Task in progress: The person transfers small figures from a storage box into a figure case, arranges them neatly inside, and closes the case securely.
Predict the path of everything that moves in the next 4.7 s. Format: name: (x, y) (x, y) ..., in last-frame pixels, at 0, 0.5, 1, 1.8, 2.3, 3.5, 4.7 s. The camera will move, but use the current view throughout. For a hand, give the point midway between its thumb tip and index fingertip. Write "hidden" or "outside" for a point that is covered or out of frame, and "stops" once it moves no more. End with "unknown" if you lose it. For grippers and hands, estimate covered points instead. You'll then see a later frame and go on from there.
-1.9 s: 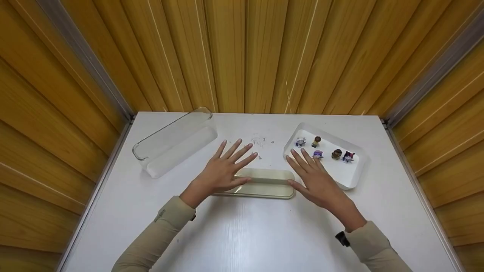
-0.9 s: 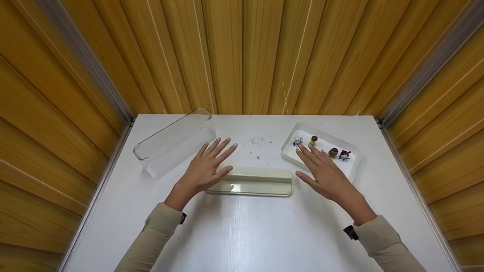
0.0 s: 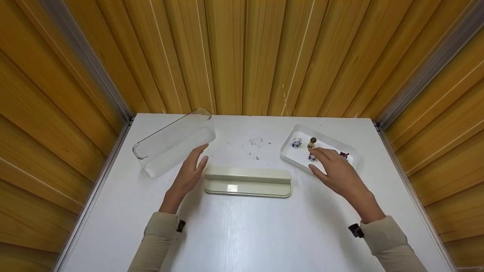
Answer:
left hand: (212, 153) (203, 163) (214, 171) (217, 168) stops
right hand: (313, 160) (319, 161) (319, 161) (320, 162) (325, 164) (315, 157) (315, 158)

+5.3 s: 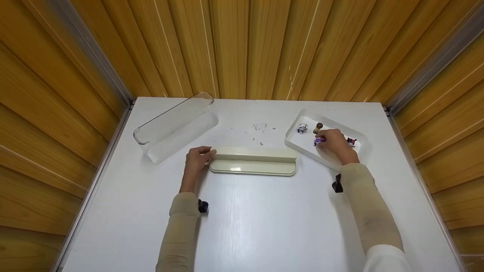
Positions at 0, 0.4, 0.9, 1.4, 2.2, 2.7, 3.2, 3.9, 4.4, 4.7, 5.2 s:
purple mini figure: (319, 141) (319, 137) (315, 132) (303, 130) (287, 137) (271, 145) (258, 153) (239, 160) (233, 161) stops
right hand: (322, 144) (321, 140) (317, 135) (305, 133) (288, 140) (272, 149) (257, 156) (239, 164) (233, 164) stops

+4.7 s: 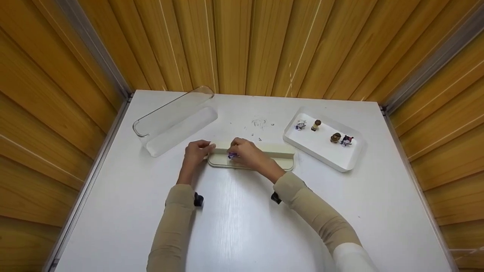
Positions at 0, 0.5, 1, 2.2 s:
right hand: (233, 158) (231, 158) (231, 159) (290, 137)

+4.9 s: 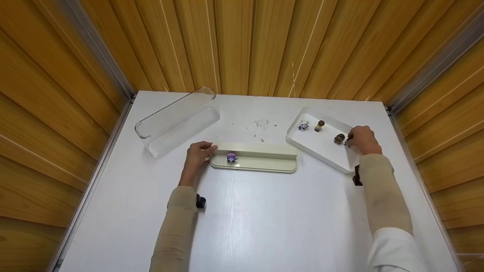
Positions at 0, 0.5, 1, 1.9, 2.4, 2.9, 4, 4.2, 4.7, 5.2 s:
red and black mini figure: (349, 141) (349, 140) (349, 140) (348, 142) (352, 143) (348, 137) (313, 138) (305, 142) (291, 148) (289, 151)
right hand: (352, 145) (352, 143) (351, 144) (350, 147) (354, 148) (350, 141) (313, 142) (306, 146) (292, 154) (290, 156)

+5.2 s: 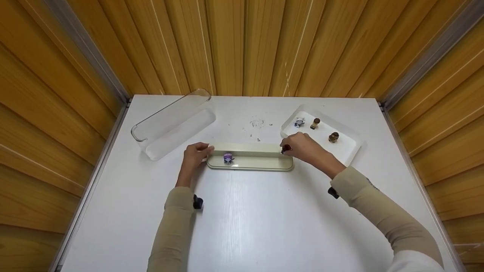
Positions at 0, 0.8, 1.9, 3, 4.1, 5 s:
red and black mini figure: (285, 149) (282, 147) (272, 152) (257, 158) (244, 157) (242, 157)
right hand: (287, 153) (283, 152) (274, 155) (257, 163) (248, 159) (244, 162)

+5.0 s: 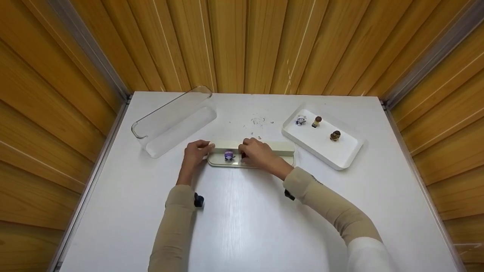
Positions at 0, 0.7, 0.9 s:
right hand: (245, 160) (262, 147) (276, 140)

